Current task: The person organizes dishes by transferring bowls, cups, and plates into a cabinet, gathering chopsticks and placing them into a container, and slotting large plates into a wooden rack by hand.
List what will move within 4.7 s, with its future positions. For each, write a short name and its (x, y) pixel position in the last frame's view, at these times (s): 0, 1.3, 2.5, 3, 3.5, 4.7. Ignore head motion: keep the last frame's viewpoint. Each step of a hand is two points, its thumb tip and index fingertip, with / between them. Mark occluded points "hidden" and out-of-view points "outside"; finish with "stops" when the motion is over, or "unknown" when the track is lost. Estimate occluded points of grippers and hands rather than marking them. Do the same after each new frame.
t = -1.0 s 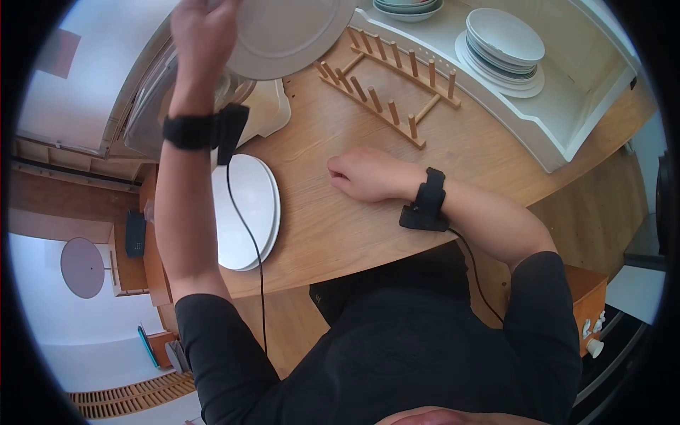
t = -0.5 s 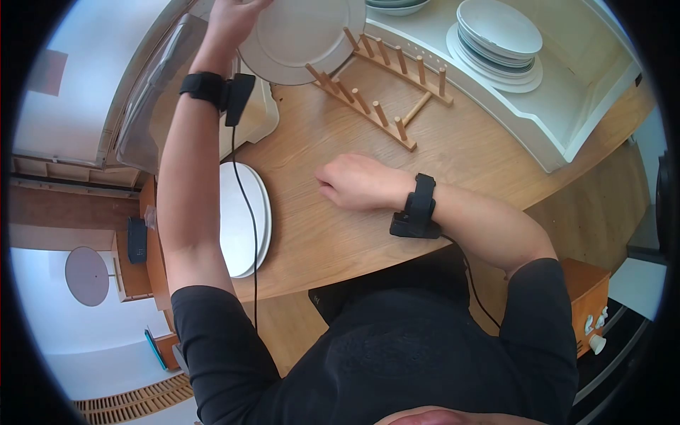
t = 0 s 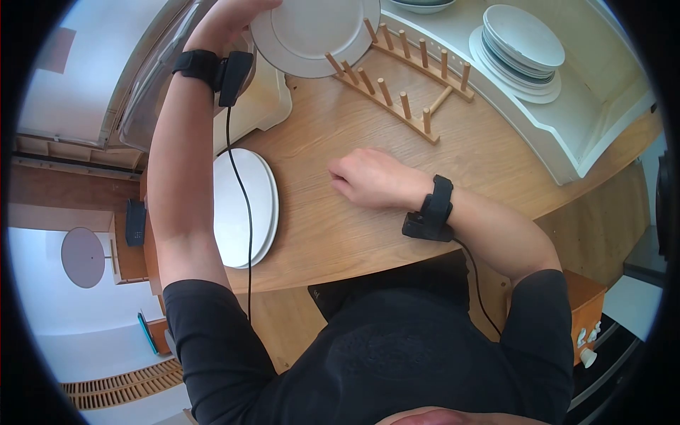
large white plate with thin rim line: (314, 21) (315, 22) (308, 23) (313, 20) (301, 37) (301, 37)
large plain white plate: (236, 207) (236, 207) (236, 207) (236, 207) (236, 207) (179, 207)
left hand: outside outside outside outside (162, 99)/(163, 92) (129, 228)/(134, 234)

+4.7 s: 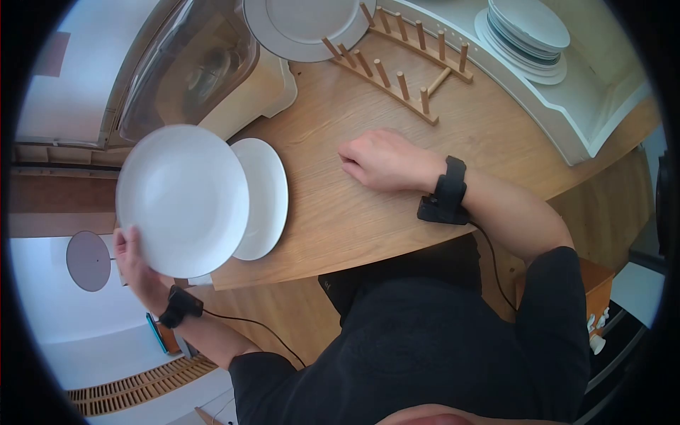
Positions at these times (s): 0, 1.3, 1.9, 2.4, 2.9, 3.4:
large plain white plate: (183, 201) (327, 3) (320, 22) stops
large white wide-rimmed plate: (258, 199) (258, 199) (258, 199) (250, 199) (230, 197) (238, 11)
left hand: (132, 225)/(137, 231) outside (195, 94)/(204, 88) (215, 211)/(214, 217) (179, 212)/(184, 207) (155, 36)/(156, 38)

